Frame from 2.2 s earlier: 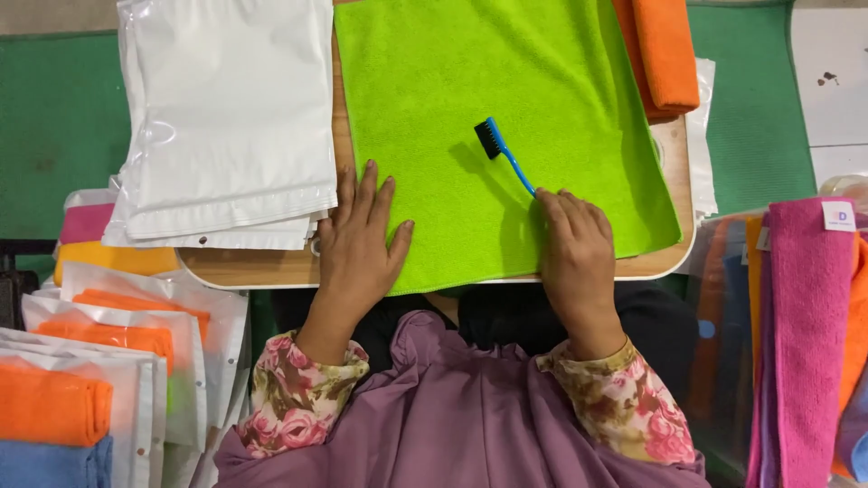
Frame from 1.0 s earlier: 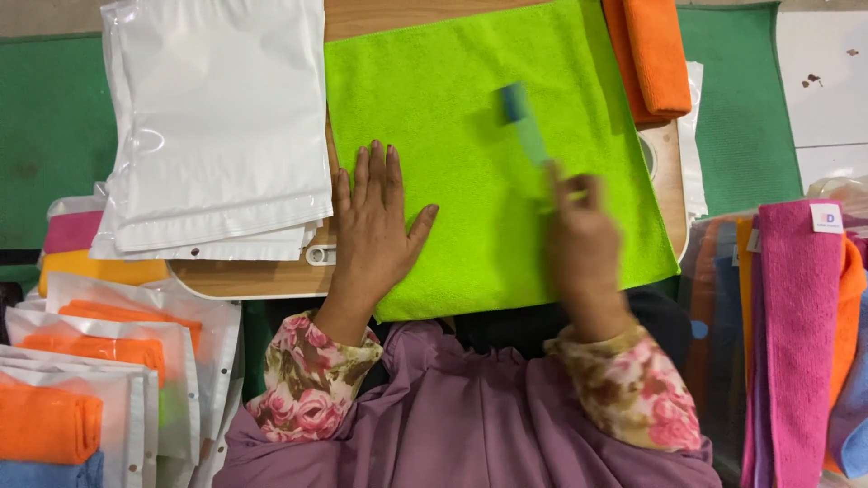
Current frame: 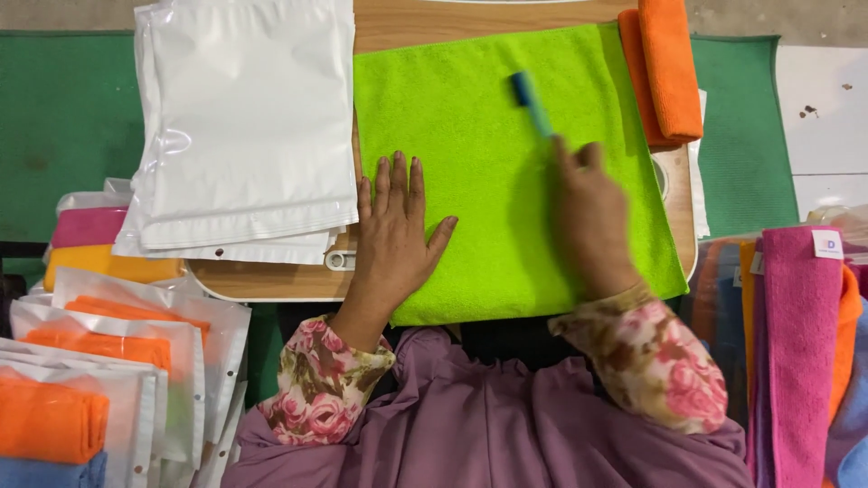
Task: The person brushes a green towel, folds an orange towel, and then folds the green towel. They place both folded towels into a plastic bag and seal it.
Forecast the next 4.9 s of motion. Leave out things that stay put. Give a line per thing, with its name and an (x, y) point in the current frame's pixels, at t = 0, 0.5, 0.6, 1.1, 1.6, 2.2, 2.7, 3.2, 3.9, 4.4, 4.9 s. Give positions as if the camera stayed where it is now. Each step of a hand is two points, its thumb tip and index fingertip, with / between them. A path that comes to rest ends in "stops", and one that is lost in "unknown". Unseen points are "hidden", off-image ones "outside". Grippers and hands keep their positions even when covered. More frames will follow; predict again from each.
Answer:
lime green towel: (509, 174) (509, 174) (509, 174) (509, 174) (509, 174) (509, 174) (523, 172) (559, 208) (556, 238) (605, 153) (557, 193)
blue brush with black bristles: (551, 138) (470, 138) (519, 112) (569, 182) (694, 232) (690, 224) stops
left hand: (456, 217)/(418, 162) (456, 216)/(418, 161) (456, 217)/(421, 161) (458, 218)/(424, 163) (457, 220)/(425, 164) (461, 126)/(458, 74) (393, 83)/(401, 72) (444, 220)/(466, 207) (376, 257)/(399, 235) outside (315, 277)/(354, 243)
right hand: (567, 189)/(547, 136) (500, 187)/(471, 142) (540, 158)/(518, 109) (588, 231)/(570, 181) (698, 261)/(708, 232) (602, 264)/(613, 247) (576, 269)/(579, 246) (582, 262)/(610, 225) (742, 223)/(734, 205) outside (781, 239)/(747, 226)

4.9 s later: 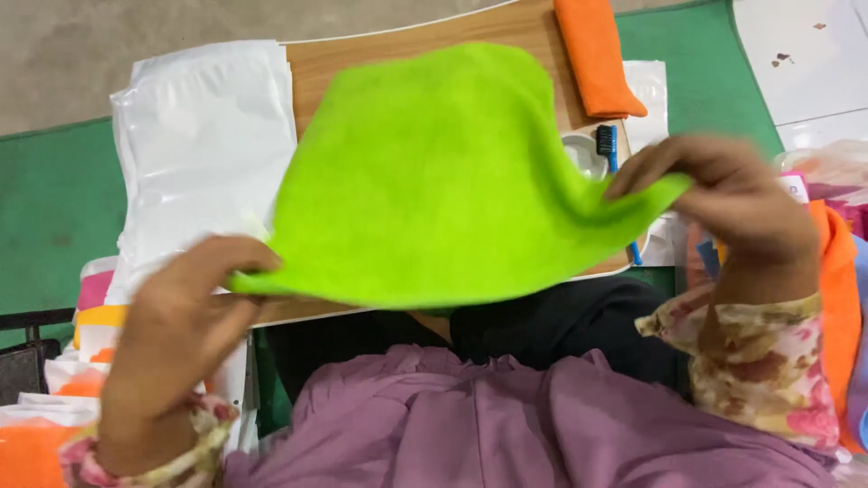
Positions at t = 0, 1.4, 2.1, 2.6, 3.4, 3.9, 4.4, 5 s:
orange towel: (594, 54) (437, 185) (446, 197) (448, 197) (443, 221) (445, 230) (449, 232) (445, 240)
left hand: (244, 298)/(270, 263) (363, 250)/(368, 201) (376, 272)/(396, 247) (425, 294)/(420, 246) (403, 238)/(399, 220) (377, 232)/(384, 213) (388, 202)/(407, 171) (375, 232)/(387, 216)
right hand: (661, 197)/(638, 190) (498, 258)/(459, 244) (523, 223)/(503, 202) (514, 193)/(523, 159) (520, 206)/(499, 191) (529, 237)/(504, 234) (507, 219)/(504, 171) (513, 253)/(498, 233)

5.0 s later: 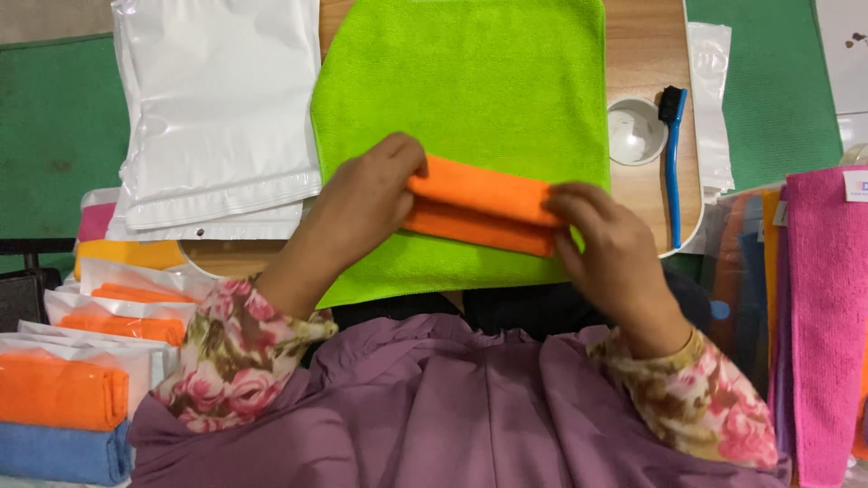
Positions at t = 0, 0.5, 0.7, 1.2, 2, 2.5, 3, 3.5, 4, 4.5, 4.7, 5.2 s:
blue brush with black bristles: (671, 167) (671, 167) (671, 167) (671, 167) (671, 167) (671, 167) (699, 156) (695, 112) (671, 116) (663, 105) (666, 116) (666, 116)
orange towel: (483, 205) (481, 212) (479, 215) (585, 124) (651, 15) (651, 24) stops
left hand: (403, 188)/(418, 172) (407, 222)/(408, 209) (408, 220)/(409, 153) (526, 117)/(499, 45) (619, 4)/outside (665, 35)/outside (658, 43)/outside (649, 22)/outside (430, 130)/(447, 72) (277, 246)/(316, 205) (325, 285)/(348, 273) (328, 157)/(335, 139)
right hand: (553, 226)/(541, 202) (541, 239)/(545, 222) (529, 243)/(546, 191) (622, 188)/(653, 162) (670, 82)/(692, 51) (679, 144)/(717, 93) (698, 161)/(701, 132) (696, 129)/(699, 93) (659, 111)/(675, 90) (637, 144)/(651, 115) (531, 253)/(539, 222) (504, 300)/(536, 250)

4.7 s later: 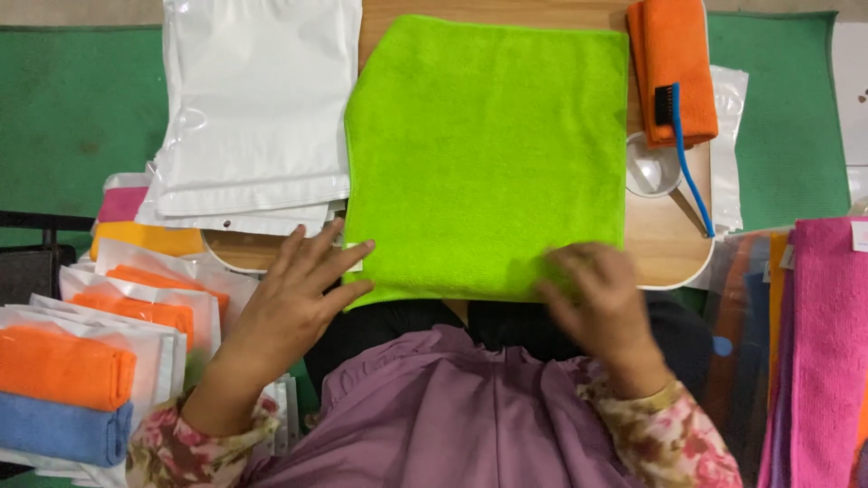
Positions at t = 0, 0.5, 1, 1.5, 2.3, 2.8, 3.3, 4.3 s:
lime green towel: (488, 163) (501, 158) (528, 117) (430, 230) (472, 178) (482, 188) (586, 222) (551, 263)
left hand: (341, 291)/(365, 281) (363, 169)/(373, 153) (350, 3)/(318, 35) (195, 234)/(204, 225) (374, 95)/(387, 64) (378, 106)/(389, 91) (368, 219)/(422, 188) (323, 263)/(317, 255)
right hand: (543, 278)/(554, 248) (514, 321)/(550, 275) (600, 280)/(590, 266) (639, 377)/(605, 361) (595, 157)/(595, 149) (612, 180)/(619, 172) (805, 219)/(830, 206) (784, 233)/(805, 203)

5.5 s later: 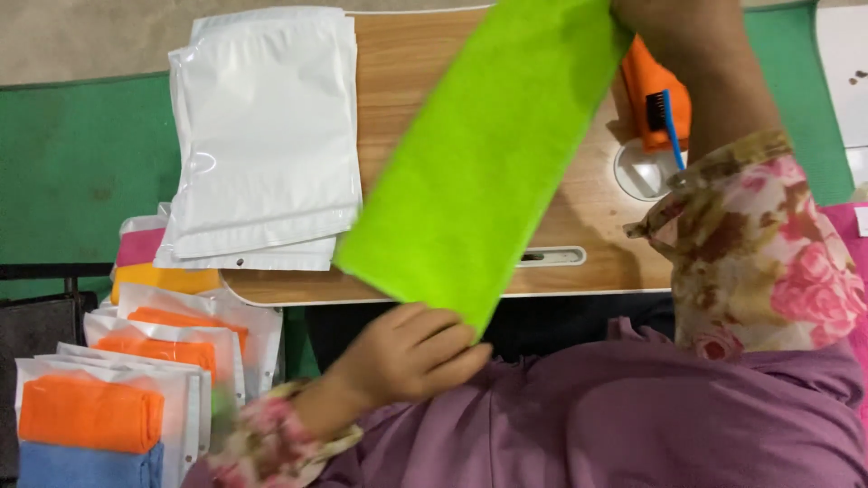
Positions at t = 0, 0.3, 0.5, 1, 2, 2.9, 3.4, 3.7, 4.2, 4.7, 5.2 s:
lime green towel: (481, 163) (497, 159) (515, 164) (515, 164) (515, 164) (515, 164) (515, 164) (515, 164) (515, 164) (515, 164) (527, 167)
blue brush with black bristles: (677, 153) (677, 153) (677, 153) (688, 152) (505, 132) (605, 179) (615, 200) (586, 198) (692, 68) (669, 85) (667, 86)
left hand: (472, 349)/(480, 355) (518, 337)/(521, 315) (491, 265)/(491, 231) (472, 236)/(451, 185) (470, 233)/(450, 188) (471, 236)/(442, 177) (472, 236)/(446, 181) (473, 236)/(449, 187) (471, 234)/(448, 184) (471, 234)/(449, 184) (486, 228)/(476, 181)
right hand: (633, 9)/(641, 7) (625, 45)/(607, 31) (644, 80)/(651, 61) (693, 170)/(697, 147) (537, 163)/(511, 119) (606, 236)/(603, 182) (619, 243)/(613, 201) (600, 235)/(591, 195) (698, 104)/(690, 74) (655, 104)/(673, 71) (510, 301)/(465, 270)

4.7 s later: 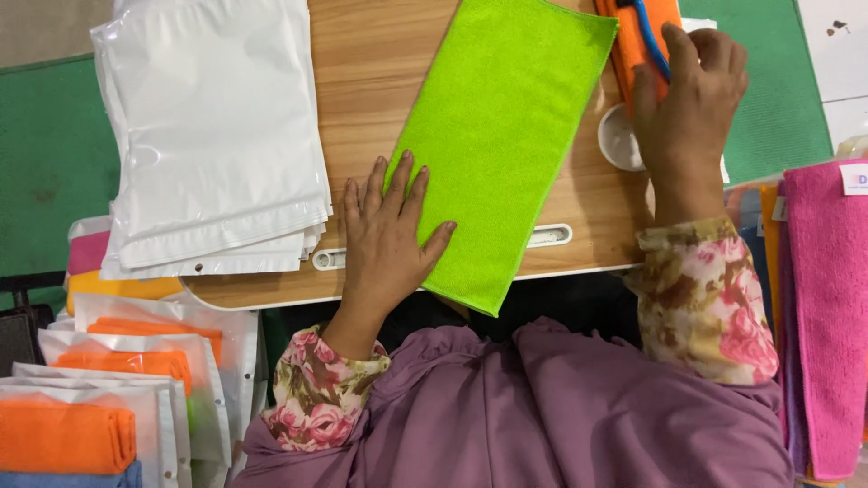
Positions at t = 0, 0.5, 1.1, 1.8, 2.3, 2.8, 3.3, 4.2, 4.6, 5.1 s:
lime green towel: (495, 146) (507, 147) (495, 168) (492, 141) (490, 137) (490, 137) (488, 138) (488, 177) stops
left hand: (451, 223)/(424, 170) (467, 216)/(454, 165) (378, 213)/(430, 199) (425, 202)/(425, 157) (433, 201)/(433, 160) (486, 197)/(468, 147) (484, 197)/(463, 141) (400, 167)/(385, 120) (420, 185)/(425, 145) (475, 205)/(470, 155)
right hand: (640, 71)/(658, 34) (497, 289)/(448, 262) (565, 250)/(530, 244) (552, 165)/(589, 96) (540, 167)/(550, 131) (491, 201)/(489, 152) (508, 74)/(509, 32) (508, 205)/(482, 190) (504, 224)/(505, 177) (502, 247)/(509, 185)

